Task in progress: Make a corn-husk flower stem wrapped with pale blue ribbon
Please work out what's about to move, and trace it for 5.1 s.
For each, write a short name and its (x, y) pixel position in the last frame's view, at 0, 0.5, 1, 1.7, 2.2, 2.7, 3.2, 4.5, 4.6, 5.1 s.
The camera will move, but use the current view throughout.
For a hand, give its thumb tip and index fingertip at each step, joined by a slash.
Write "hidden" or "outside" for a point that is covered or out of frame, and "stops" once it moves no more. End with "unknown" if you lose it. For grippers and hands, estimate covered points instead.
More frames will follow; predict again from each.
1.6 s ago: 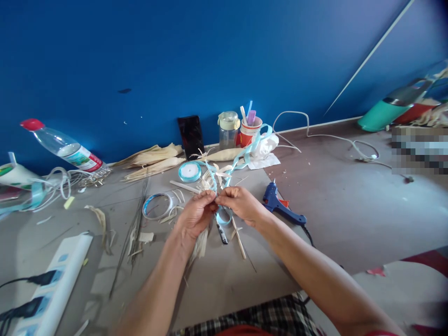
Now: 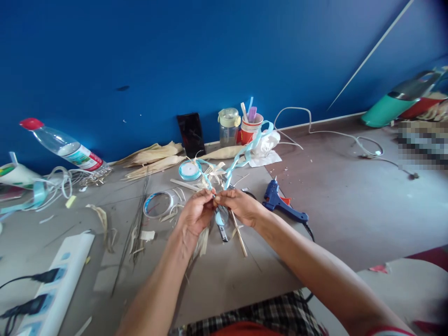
pale blue ribbon strand: (232, 169) (232, 167) (233, 166) (231, 168) (233, 168) (233, 168) (234, 167) (242, 162) stops
left hand: (216, 195)/(212, 194) (217, 193)/(215, 197) (220, 192)/(221, 188) (216, 192)/(216, 193) (218, 192)/(218, 193) (217, 193)/(218, 194) (218, 193)/(218, 194) (221, 195)/(219, 197) stops
right hand: (211, 201)/(217, 205) (215, 197)/(220, 202) (218, 193)/(221, 197) (220, 203)/(224, 205) (223, 205)/(223, 197) (222, 202)/(218, 195) (220, 200)/(220, 195) (228, 201)/(223, 190) stops

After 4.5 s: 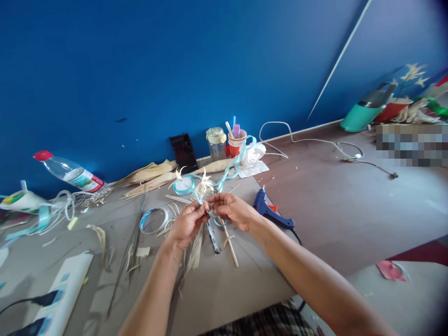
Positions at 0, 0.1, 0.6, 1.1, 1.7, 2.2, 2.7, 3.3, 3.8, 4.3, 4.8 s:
corn-husk flower stem: (199, 200) (199, 200) (200, 200) (201, 198) (204, 196) (198, 196) (199, 197) (195, 195) stops
pale blue ribbon strand: (225, 175) (225, 176) (225, 175) (224, 177) (225, 175) (222, 180) (221, 185) (219, 185) (216, 188) stops
black-handled scissors: hidden hidden hidden hidden hidden (228, 215) (228, 215) (225, 215) (236, 225) (250, 247) (235, 254)
left hand: (208, 207)/(207, 209) (208, 207)/(207, 209) (208, 206)/(209, 208) (209, 205)/(210, 207) (213, 210)/(209, 208) (207, 209)/(204, 207) (205, 210)/(203, 206) stops
right hand: (214, 213)/(211, 202) (214, 212)/(211, 202) (215, 211)/(211, 202) (213, 212)/(211, 204) (213, 211)/(211, 203) (217, 200)/(216, 196) (248, 202)/(245, 201) (233, 217)/(231, 210) (239, 227)/(241, 228) (260, 247)/(248, 241) (237, 261)/(230, 257)

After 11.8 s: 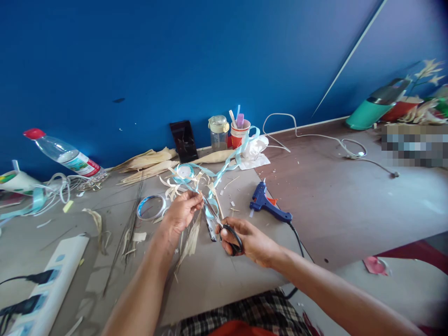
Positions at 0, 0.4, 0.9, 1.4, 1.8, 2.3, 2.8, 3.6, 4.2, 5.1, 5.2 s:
black-handled scissors: (223, 227) (223, 227) (224, 226) (222, 225) (223, 226) (222, 228) (221, 229) (220, 227) (229, 218) (221, 196) (221, 196)
right hand: (220, 230)/(220, 236) (219, 231)/(220, 236) (220, 229)/(220, 234) (219, 228)/(218, 232) (219, 230)/(219, 233) (217, 233)/(217, 236) (218, 234)/(217, 239) (215, 232)/(216, 235) (230, 215)/(224, 224) (222, 197)/(227, 193) (223, 198)/(227, 195)

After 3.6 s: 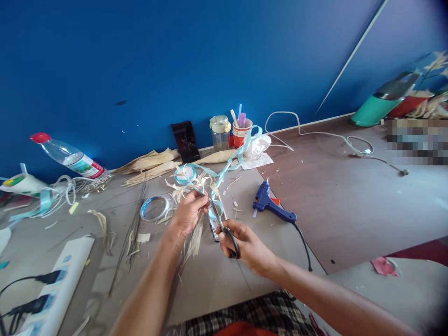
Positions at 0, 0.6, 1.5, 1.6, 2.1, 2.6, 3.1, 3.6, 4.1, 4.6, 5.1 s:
black-handled scissors: (223, 229) (232, 220) (223, 197) stops
blue hot glue gun: (267, 201) (267, 201) (267, 201) (267, 201) (267, 201) (266, 201) (247, 211) (231, 204) (227, 208) (226, 212) (223, 216)
left hand: (211, 197)/(208, 196) (206, 197)/(203, 195) (206, 196)/(202, 196) (206, 196)/(202, 196) (203, 194)/(200, 194) (203, 195)/(200, 193) (202, 195)/(200, 195) (203, 195)/(201, 196) (203, 195)/(202, 196) (201, 194)/(199, 195) (200, 194)/(198, 194)
right hand: (218, 233)/(219, 236) (233, 215)/(227, 225) (225, 197)/(229, 193) (226, 199)/(230, 195) (259, 193)/(256, 185) (276, 208)/(273, 199) (250, 220)/(245, 210) (235, 217)/(236, 213) (231, 221)/(236, 218) (232, 225)/(237, 221) (230, 226)/(233, 222)

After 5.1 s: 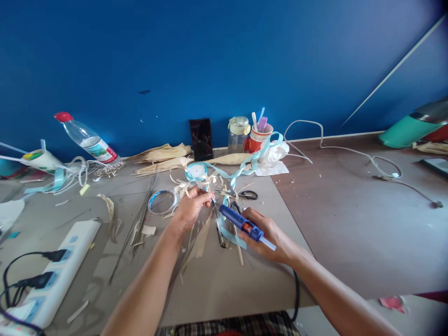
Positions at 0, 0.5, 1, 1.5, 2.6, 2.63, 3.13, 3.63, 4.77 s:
blue hot glue gun: (243, 224) (243, 224) (245, 225) (247, 225) (261, 212) (260, 208) (268, 204) (279, 209) (279, 209)
left hand: (213, 194)/(210, 194) (212, 193)/(209, 193) (212, 194)/(209, 193) (213, 194)/(209, 193) (212, 193)/(209, 191) (212, 193)/(209, 191) (214, 194)/(211, 193) (218, 200)/(216, 198) (223, 200)/(220, 199)
right hand: (242, 234)/(245, 230) (242, 234)/(245, 229) (242, 234)/(251, 232) (244, 234)/(252, 232) (253, 223)/(255, 216) (254, 222)/(255, 212) (272, 214)/(271, 203) (258, 210)/(250, 210) (224, 210)/(228, 219)

